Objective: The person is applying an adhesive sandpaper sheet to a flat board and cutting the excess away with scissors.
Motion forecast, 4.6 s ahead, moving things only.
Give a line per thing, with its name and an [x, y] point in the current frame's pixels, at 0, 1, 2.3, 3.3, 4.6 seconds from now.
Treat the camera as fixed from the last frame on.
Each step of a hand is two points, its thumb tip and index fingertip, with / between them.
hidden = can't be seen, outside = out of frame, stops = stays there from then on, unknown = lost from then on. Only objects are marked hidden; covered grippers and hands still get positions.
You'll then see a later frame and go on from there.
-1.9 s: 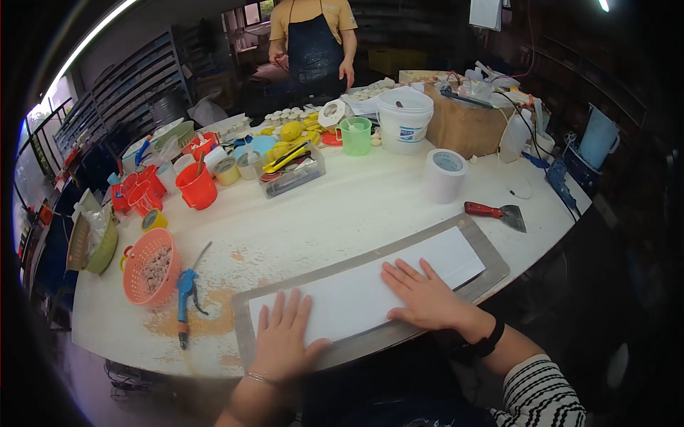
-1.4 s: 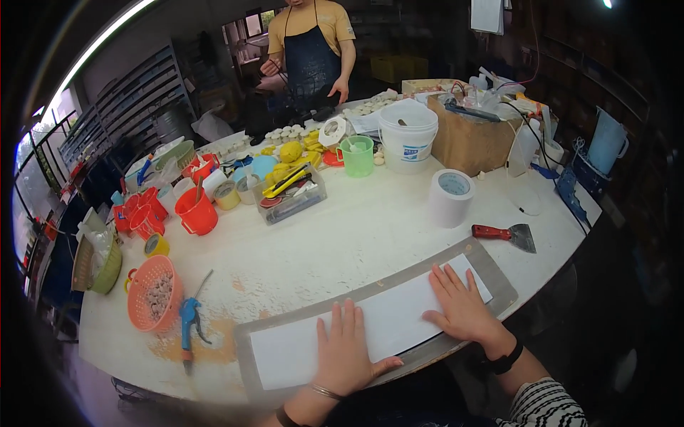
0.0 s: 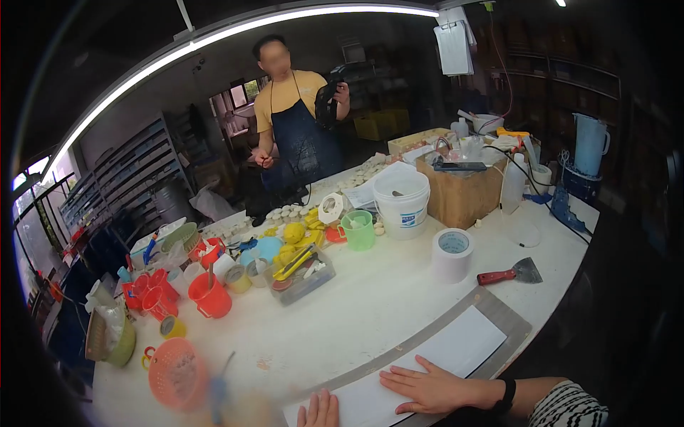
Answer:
right hand: [396, 412]/[382, 381] [459, 341]/[470, 308] [414, 384]/[413, 349] unknown

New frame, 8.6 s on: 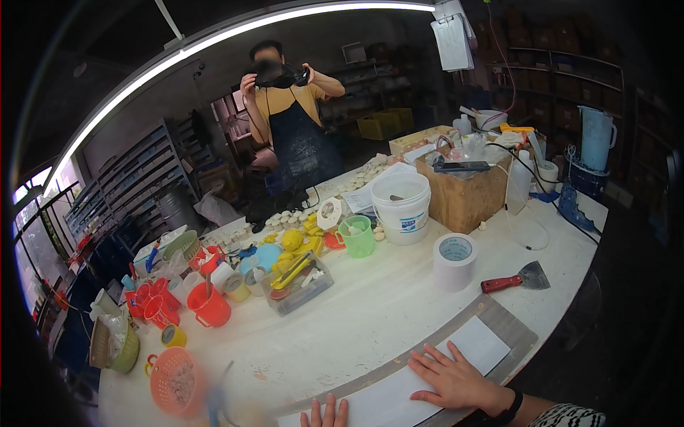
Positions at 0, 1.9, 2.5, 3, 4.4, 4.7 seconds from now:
white double-sided tape roll: [454, 262] [454, 262] [454, 262] [454, 262] [399, 263] [390, 252]

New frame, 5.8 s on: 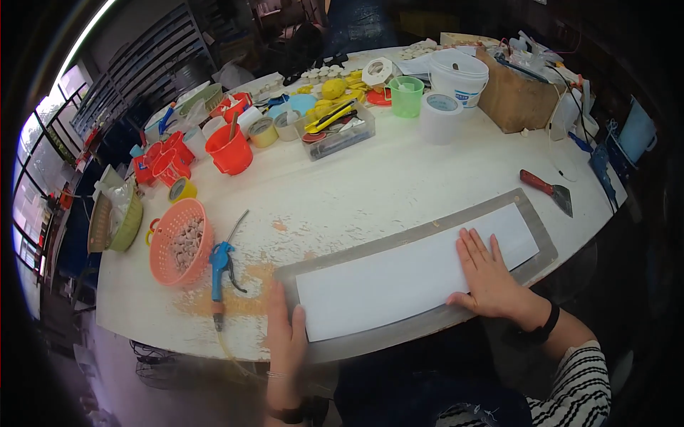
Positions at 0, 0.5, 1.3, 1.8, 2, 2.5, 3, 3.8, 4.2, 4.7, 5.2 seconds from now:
flat board with white-backed sheet: [422, 273] [413, 277] [408, 276] stops
left hand: [298, 311]/[278, 285] [287, 314]/[274, 289] [319, 344]/[314, 345] [320, 344]/[316, 345] [319, 344]/[314, 345] stops
right hand: [447, 301]/[465, 242] [323, 371]/[311, 321] [322, 335]/[317, 330] [322, 335]/[318, 331] [322, 334]/[317, 330] [324, 335]/[315, 331] [325, 335]/[316, 330] [326, 333]/[317, 330] [326, 335]/[316, 330] [326, 335]/[316, 330] [330, 336]/[326, 334]

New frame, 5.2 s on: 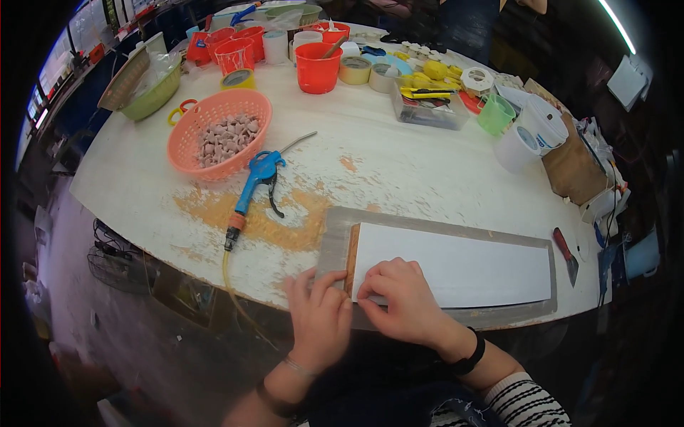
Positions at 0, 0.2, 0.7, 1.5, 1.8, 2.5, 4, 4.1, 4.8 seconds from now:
white backing paper strip: hidden hidden hidden [368, 291] [363, 293] [536, 299] [420, 211] stops
left hand: [346, 303]/[344, 299] [347, 302]/[344, 299] [350, 301]/[347, 297] [350, 300]/[348, 297] [350, 300]/[348, 297] [340, 283]/[329, 284] [352, 219]/[350, 223] stops
right hand: [368, 301]/[368, 298] [368, 302]/[369, 301] [364, 300]/[367, 298] [379, 284]/[384, 282] [371, 290]/[378, 285] [583, 300]/[580, 298] [395, 254]/[370, 228] stops

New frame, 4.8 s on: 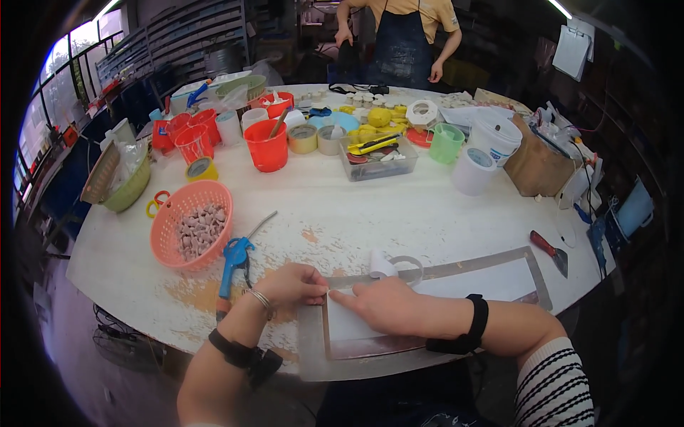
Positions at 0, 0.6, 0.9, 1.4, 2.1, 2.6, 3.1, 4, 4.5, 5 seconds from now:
white backing paper strip: [386, 264] [386, 263] [387, 264] [389, 264] [390, 264] [393, 265] [392, 265] [382, 251] [361, 250] [368, 260]
right hand: [363, 307]/[335, 291] [362, 307]/[335, 291] [362, 308]/[335, 290] [364, 307]/[340, 294] [364, 308]/[340, 294] [365, 309]/[338, 293] [366, 310]/[338, 292] [341, 292]/[341, 286] [334, 292]/[337, 289] [353, 298]/[341, 290]

